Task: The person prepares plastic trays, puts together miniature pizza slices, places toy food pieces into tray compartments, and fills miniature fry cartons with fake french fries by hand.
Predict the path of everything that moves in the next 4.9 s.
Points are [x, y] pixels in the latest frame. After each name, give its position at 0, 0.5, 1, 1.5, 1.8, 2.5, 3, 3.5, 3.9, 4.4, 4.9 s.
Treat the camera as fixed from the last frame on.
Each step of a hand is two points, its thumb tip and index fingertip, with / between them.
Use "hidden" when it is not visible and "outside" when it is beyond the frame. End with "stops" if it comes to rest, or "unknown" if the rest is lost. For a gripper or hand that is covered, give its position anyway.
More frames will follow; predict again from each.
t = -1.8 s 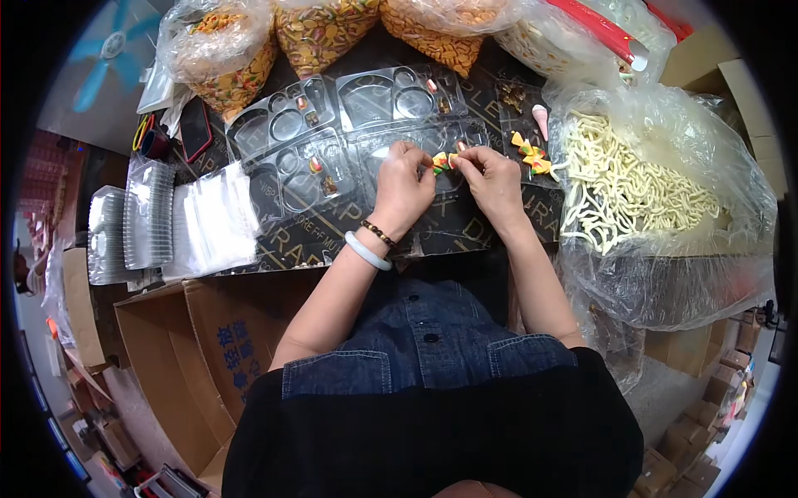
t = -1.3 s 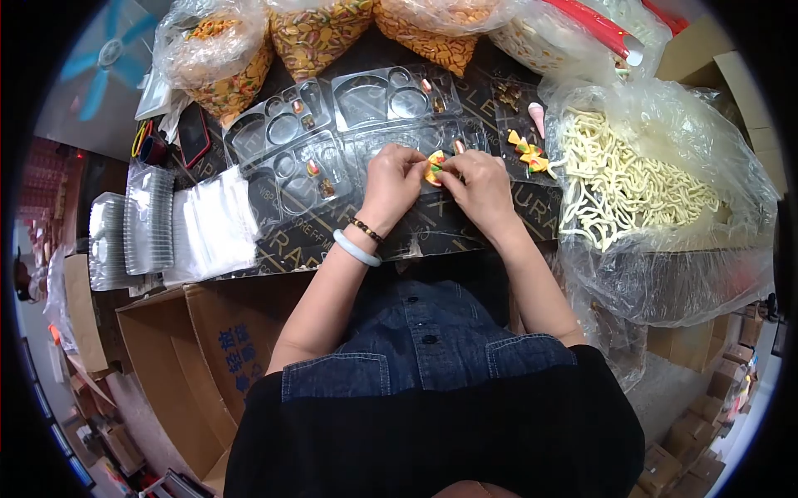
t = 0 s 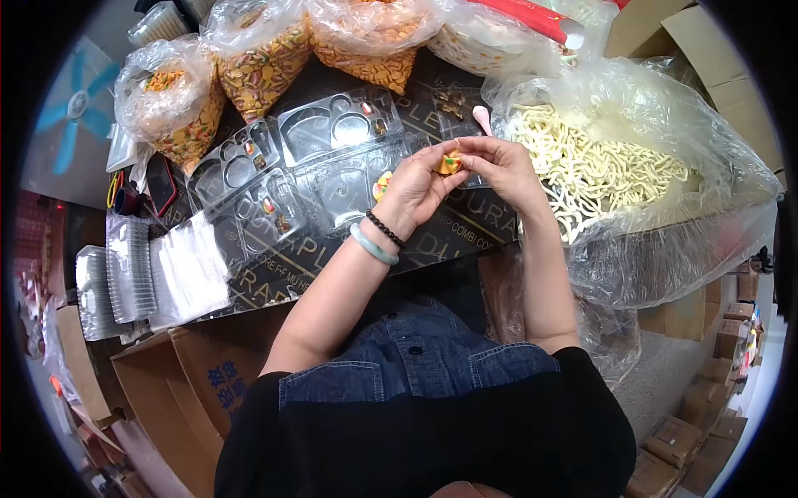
small bunch of miniature pizza slices: [450, 163] [388, 175] [372, 192] [379, 186] [369, 194] [367, 192] [362, 192] [378, 190] [389, 188] stops
left hand: [439, 143]/[460, 141] [382, 165]/[385, 162] [370, 194]/[371, 179] [379, 194]/[381, 185] [386, 197]/[379, 191] [385, 197]/[377, 186] [382, 200]/[372, 175] [379, 196]/[385, 178] stops
right hand: [464, 157]/[456, 143] [427, 172]/[424, 167] [405, 178]/[406, 172] [397, 191]/[395, 180] [413, 205]/[406, 200] [407, 182]/[402, 178] [406, 193]/[402, 186] [409, 183]/[407, 178] [410, 190]/[421, 188] [403, 191]/[404, 191] [404, 199]/[399, 191]

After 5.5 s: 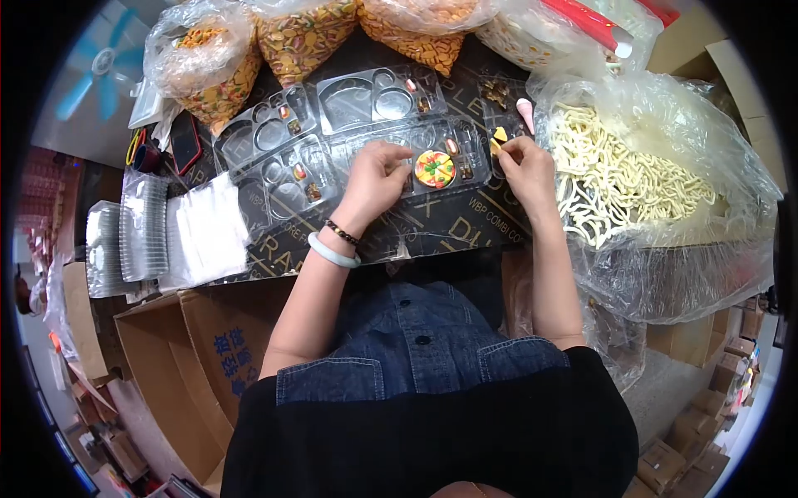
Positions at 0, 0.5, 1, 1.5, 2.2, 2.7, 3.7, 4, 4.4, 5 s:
miniature yellow pizza slice: [500, 133] [500, 133] [500, 133] [500, 133] [399, 99] [391, 111] [399, 103] hidden hidden hidden
miniature yellow pizza slice: [495, 147] [392, 93] stops
left hand: [406, 168]/[411, 155] [382, 127]/[378, 113] [388, 103]/[384, 97] [383, 99]/[385, 98] [380, 104]/[381, 97] [390, 112]/[384, 106] [385, 95]/[381, 91] [388, 98]/[382, 96] [393, 93]/[376, 99] [379, 103]/[372, 99]
right hand: [498, 153]/[505, 151] [405, 95]/[398, 92] [405, 92]/[402, 88] [468, 80]/[467, 75] [413, 105]/[406, 96] [406, 104]/[401, 97] [400, 106]/[410, 105] [407, 101]/[407, 97] [407, 98]/[408, 94] [448, 86]/[447, 77]

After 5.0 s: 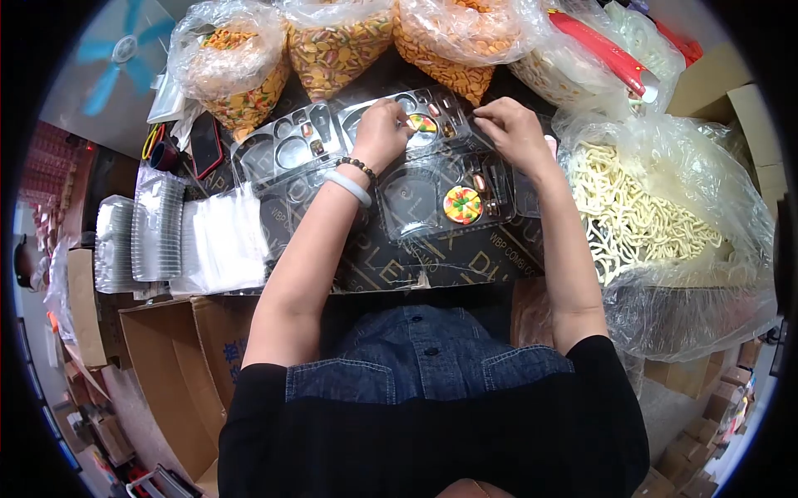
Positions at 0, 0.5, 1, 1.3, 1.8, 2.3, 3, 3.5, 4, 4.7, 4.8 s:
miniature yellow pizza slice: [556, 202] [557, 202] [522, 166] [484, 153] [425, 138] [426, 138] [426, 138] [426, 138] [426, 138] [426, 138] hidden
handful of miniature pizza slices: hidden hidden hidden hidden hidden hidden hidden [227, 125] [338, 203] [378, 136] [385, 133]
left hand: [410, 129]/[403, 125] [406, 125]/[404, 123] [402, 145]/[409, 129] [407, 145]/[409, 129] [407, 145]/[408, 130] [391, 156]/[389, 128] [288, 213]/[289, 203] [218, 158]/[248, 133] [309, 172]/[328, 167] [378, 136]/[377, 130] [387, 135]/[386, 129]
right hand: [481, 121]/[480, 112] [564, 204]/[564, 197] [524, 173]/[529, 167] [424, 133]/[424, 126] [434, 137]/[431, 132] [388, 46]/[385, 31] [233, 49]/[232, 46] [223, 128]/[227, 122] [336, 174]/[332, 165] [427, 128]/[430, 125] [418, 128]/[422, 126]

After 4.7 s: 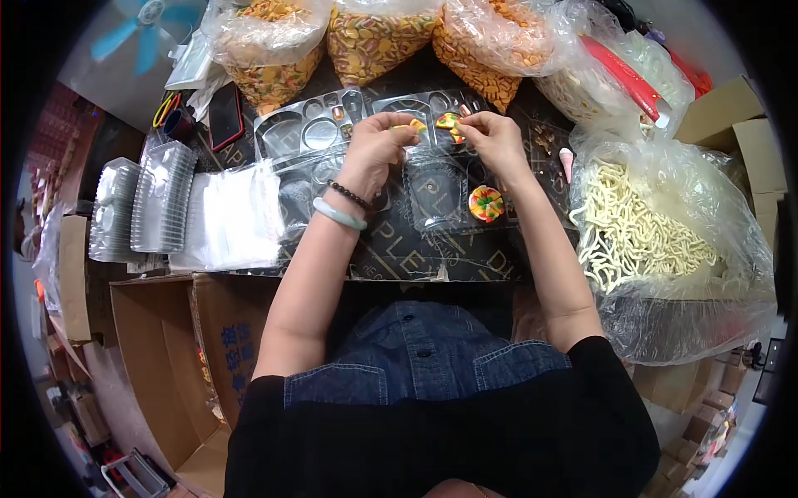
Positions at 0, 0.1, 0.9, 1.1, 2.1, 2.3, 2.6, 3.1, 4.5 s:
handful of miniature pizza slices: [415, 127] [421, 125] [430, 122] [429, 119] [426, 128] [426, 130] [425, 134] [393, 194] [320, 126]
left hand: [417, 127]/[414, 121] [423, 127]/[421, 122] [442, 128]/[438, 123] [436, 125]/[430, 125] [440, 131]/[426, 128] [439, 128]/[426, 125] [410, 112]/[425, 112] [379, 185]/[387, 188] [314, 130]/[311, 127]
right hand: [461, 126]/[462, 124] [452, 126]/[454, 124] [452, 125]/[450, 120] [450, 130]/[441, 123] [460, 132]/[465, 130] [461, 131]/[464, 127] [436, 146]/[442, 121] [404, 180]/[395, 176] [327, 122]/[335, 120]

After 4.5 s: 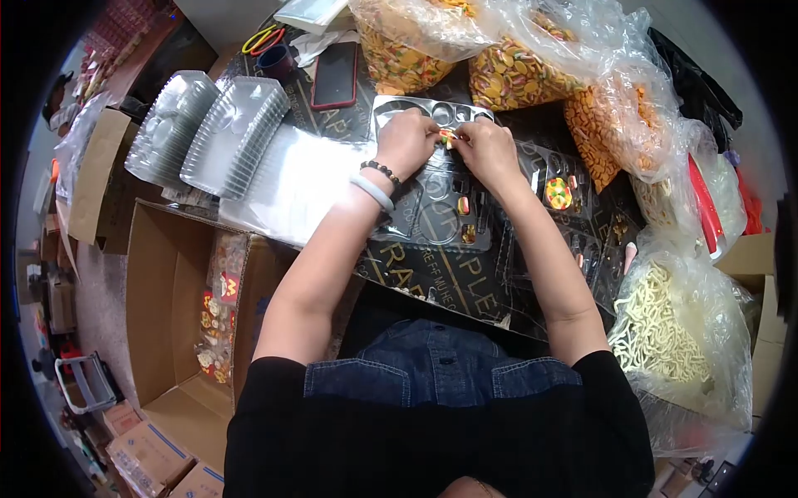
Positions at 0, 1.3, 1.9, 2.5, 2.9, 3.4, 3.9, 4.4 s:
handful of miniature pizza slices: [445, 137] hidden hidden [433, 183] [488, 220] [509, 243] [416, 157] [431, 149]
green and white miniature pizza slice: hidden [429, 130] [461, 132] [565, 239] hidden hidden hidden hidden
left hand: [437, 138]/[434, 132] [435, 142]/[432, 118] [447, 141]/[451, 134] [440, 164]/[453, 149] [492, 214]/[502, 200] [511, 253]/[512, 210] [422, 160]/[424, 145] [429, 144]/[430, 137]
right hand: [457, 138]/[463, 138] [435, 132]/[434, 122] [462, 137]/[462, 125] [573, 250]/[564, 234] [566, 452]/[569, 450] [535, 253]/[535, 235] [440, 144]/[443, 138] [461, 135]/[461, 135]

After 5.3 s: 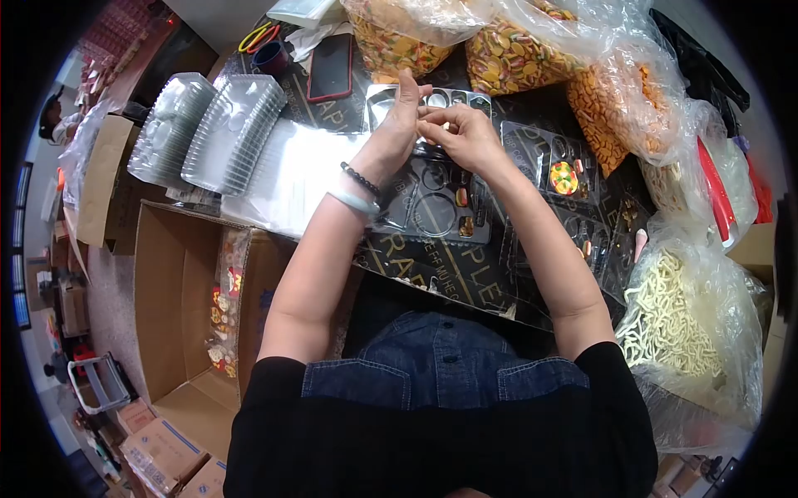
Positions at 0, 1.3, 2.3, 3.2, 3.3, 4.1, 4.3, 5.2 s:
handful of miniature pizza slices: hidden hidden hidden [433, 132] [435, 136] [421, 130] [407, 130] [406, 210]
left hand: [401, 72]/[409, 76] [431, 137]/[422, 133] [398, 123]/[404, 124] [428, 118]/[437, 120] [428, 125]/[433, 125] [425, 133]/[429, 127] [428, 131]/[431, 123] [415, 215]/[411, 177]
right hand: [422, 124]/[423, 122] [444, 144]/[450, 141] outside [444, 116]/[441, 112] [453, 103]/[447, 97] [455, 133]/[453, 124] [453, 124]/[454, 115] [421, 208]/[421, 205]

